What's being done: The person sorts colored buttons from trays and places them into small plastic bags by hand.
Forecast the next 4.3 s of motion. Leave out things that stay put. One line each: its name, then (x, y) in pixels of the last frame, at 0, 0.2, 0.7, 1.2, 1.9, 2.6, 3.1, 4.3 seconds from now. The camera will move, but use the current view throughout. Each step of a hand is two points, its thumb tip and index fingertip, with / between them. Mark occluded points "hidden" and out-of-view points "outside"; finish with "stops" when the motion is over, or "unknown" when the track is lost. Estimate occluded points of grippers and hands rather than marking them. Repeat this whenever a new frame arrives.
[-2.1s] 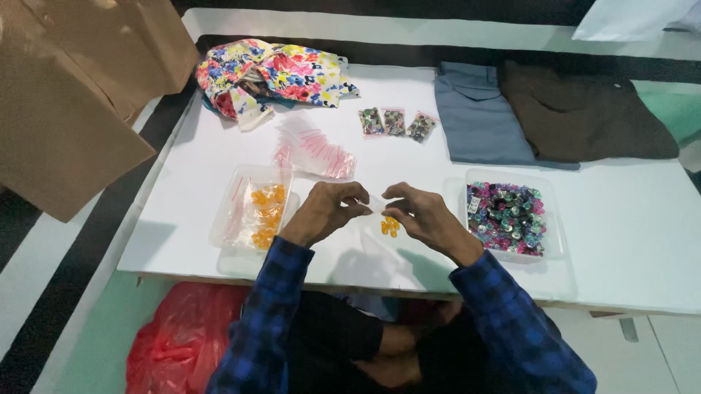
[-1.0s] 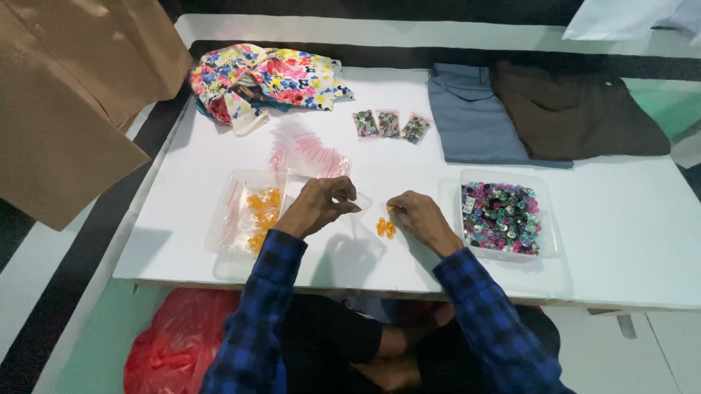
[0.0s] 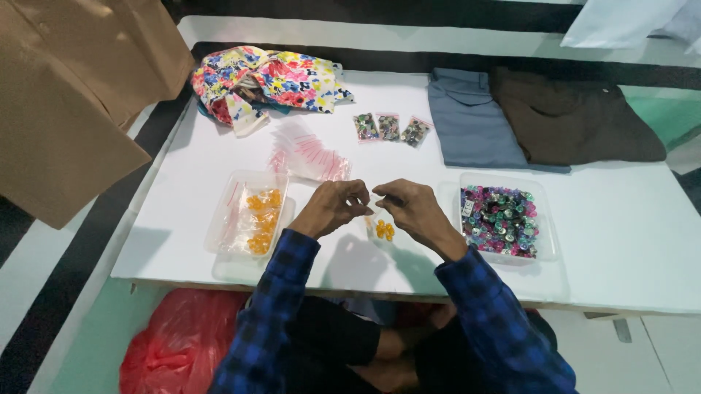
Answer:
small clear zip bag: (371, 214) (361, 210) (360, 210) (363, 213) (366, 214) (353, 212) (357, 214) (366, 216)
left hand: (367, 213)/(366, 205) (355, 207)/(355, 198) (355, 210)/(355, 201) (356, 212)/(356, 203) (360, 213)/(359, 205) (344, 211)/(344, 205) (350, 214)/(351, 208) (363, 215)/(360, 208)
right hand: (379, 203)/(374, 189) (398, 205)/(395, 192) (390, 227)/(384, 218) (389, 223)/(385, 217) (376, 201)/(375, 191) (387, 224)/(379, 210) (385, 233)/(380, 226) (370, 202)/(369, 193)

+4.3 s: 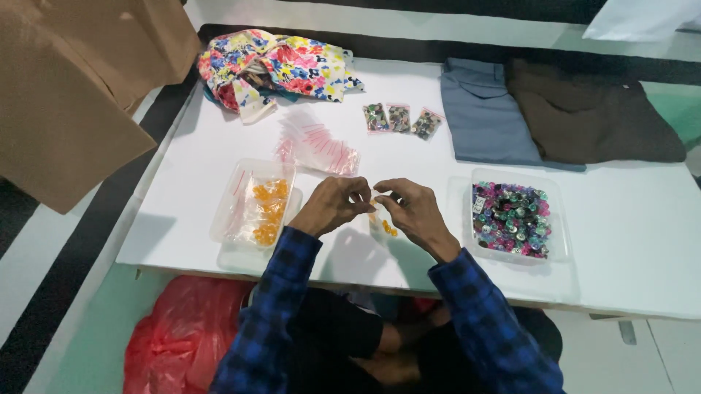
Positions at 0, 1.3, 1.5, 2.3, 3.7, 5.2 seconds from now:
small clear zip bag: (373, 212) (376, 212) (378, 215) (385, 212) (369, 213) (266, 195)
orange buttons: (390, 229) (386, 198) (377, 220) (384, 222) (365, 226) (269, 195)
left hand: (370, 211)/(367, 204) (370, 212)/(367, 206) (374, 213)/(369, 206) (379, 212)/(373, 206) (355, 206)/(353, 205) (252, 187)/(248, 178)
right hand: (378, 198)/(376, 188) (388, 202)/(385, 190) (383, 201)/(378, 188) (383, 210)/(386, 181) (368, 222)/(366, 200) (258, 204)/(265, 190)

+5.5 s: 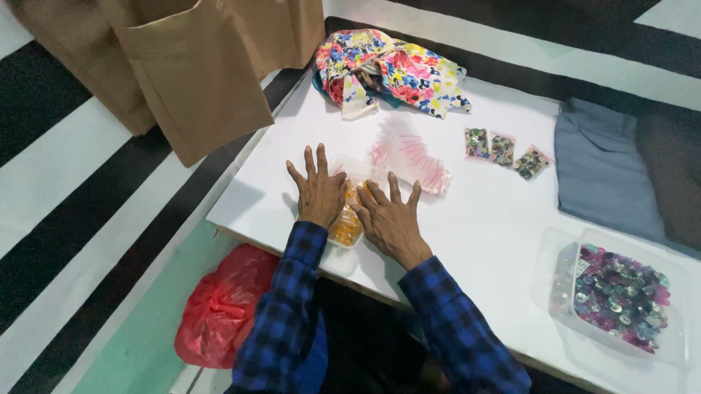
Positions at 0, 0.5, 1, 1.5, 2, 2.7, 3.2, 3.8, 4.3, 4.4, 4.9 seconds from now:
left hand: (347, 186)/(344, 178) (348, 186)/(344, 178) (341, 180)/(344, 175) (339, 180)/(341, 176) (428, 202)/(433, 194) (586, 271)/(608, 261) (620, 286)/(623, 264) (614, 268)/(621, 260) (615, 259)/(627, 250) (612, 260)/(631, 248) (595, 271)/(599, 265)
right hand: (353, 206)/(359, 191) (355, 209)/(361, 190) (358, 209)/(364, 190) (359, 209)/(365, 191) (418, 222)/(420, 212) (666, 287)/(647, 271) (642, 272)/(623, 263) (651, 281)/(639, 259) (643, 281)/(639, 269) (629, 281)/(624, 271) (662, 284)/(650, 273)

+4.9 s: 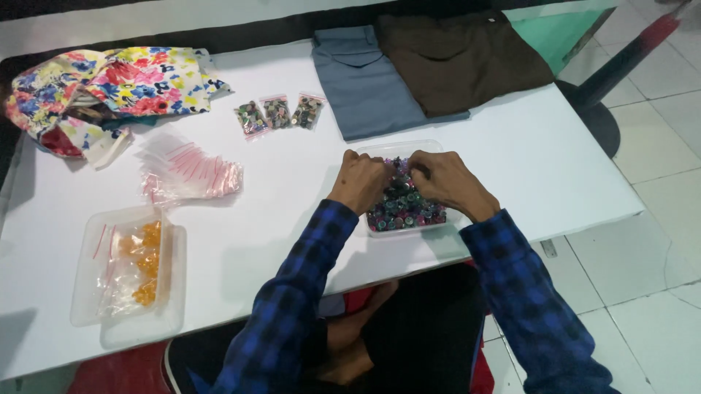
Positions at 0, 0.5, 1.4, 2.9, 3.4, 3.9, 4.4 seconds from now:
pink buttons: hidden hidden hidden (272, 207) (272, 222) (277, 223) (278, 222)
left hand: (384, 184)/(383, 177) (385, 179)/(389, 171) (381, 181)/(384, 179) (272, 212)/(269, 200) (273, 229)/(271, 213) (274, 232)/(271, 215) (278, 234)/(272, 216)
right hand: (413, 172)/(407, 166) (421, 182)/(411, 177) (410, 182)/(399, 178) (272, 212)/(268, 201) (282, 226)/(276, 207) stops

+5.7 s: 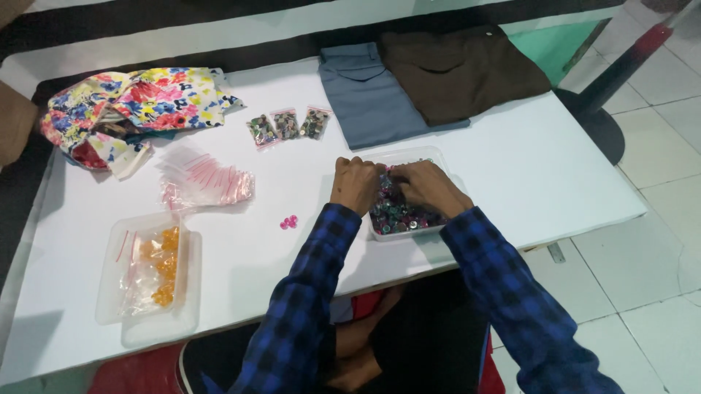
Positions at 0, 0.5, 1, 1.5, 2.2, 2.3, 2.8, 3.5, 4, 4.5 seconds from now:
pink buttons: hidden hidden hidden hidden hidden (400, 167) (396, 169) (308, 219) (282, 236) (284, 234)
left hand: (369, 181)/(380, 175) (379, 186)/(380, 186) (378, 179)/(387, 168) (372, 172)/(379, 169) (383, 168)/(386, 171) (389, 168)/(393, 163) (396, 178)/(399, 166) (284, 231)/(279, 227) (281, 239)/(279, 235) (280, 241)/(272, 226)
right hand: (401, 184)/(392, 176) (406, 177)/(402, 174) (406, 171)/(403, 166) (407, 177)/(407, 173) (409, 169)/(404, 165) (411, 164)/(406, 161) (401, 164)/(398, 164) (302, 223)/(305, 213) (284, 239)/(282, 227) (287, 236)/(292, 207)

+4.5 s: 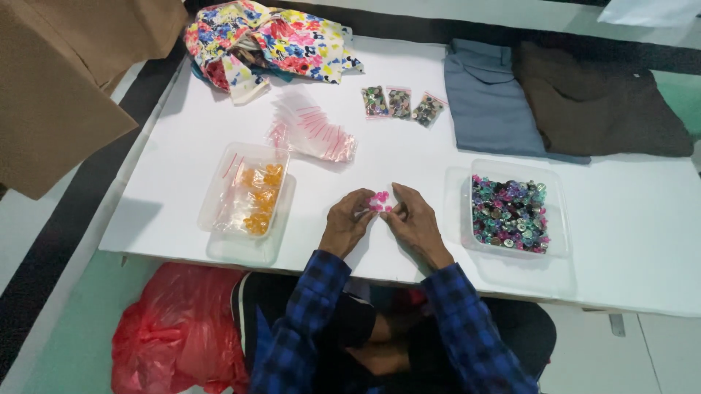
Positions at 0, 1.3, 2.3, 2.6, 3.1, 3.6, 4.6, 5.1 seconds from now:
small clear zip bag: hidden (297, 108) (308, 108) (367, 129) (371, 157) (393, 169) (386, 176) (398, 198)
left hand: (377, 213)/(374, 196) (355, 171)/(315, 139) (364, 166)/(325, 131) (355, 158)/(317, 134) (364, 167)/(343, 152) (392, 179)/(387, 167) (368, 175)/(372, 168) (397, 216)/(400, 200)
right hand: (383, 211)/(395, 185) (305, 114)/(308, 96) (324, 97)/(321, 94) (387, 121)/(383, 120) (393, 160)/(392, 156) (396, 163)/(388, 153) (401, 181)/(390, 181) (413, 209)/(405, 207)

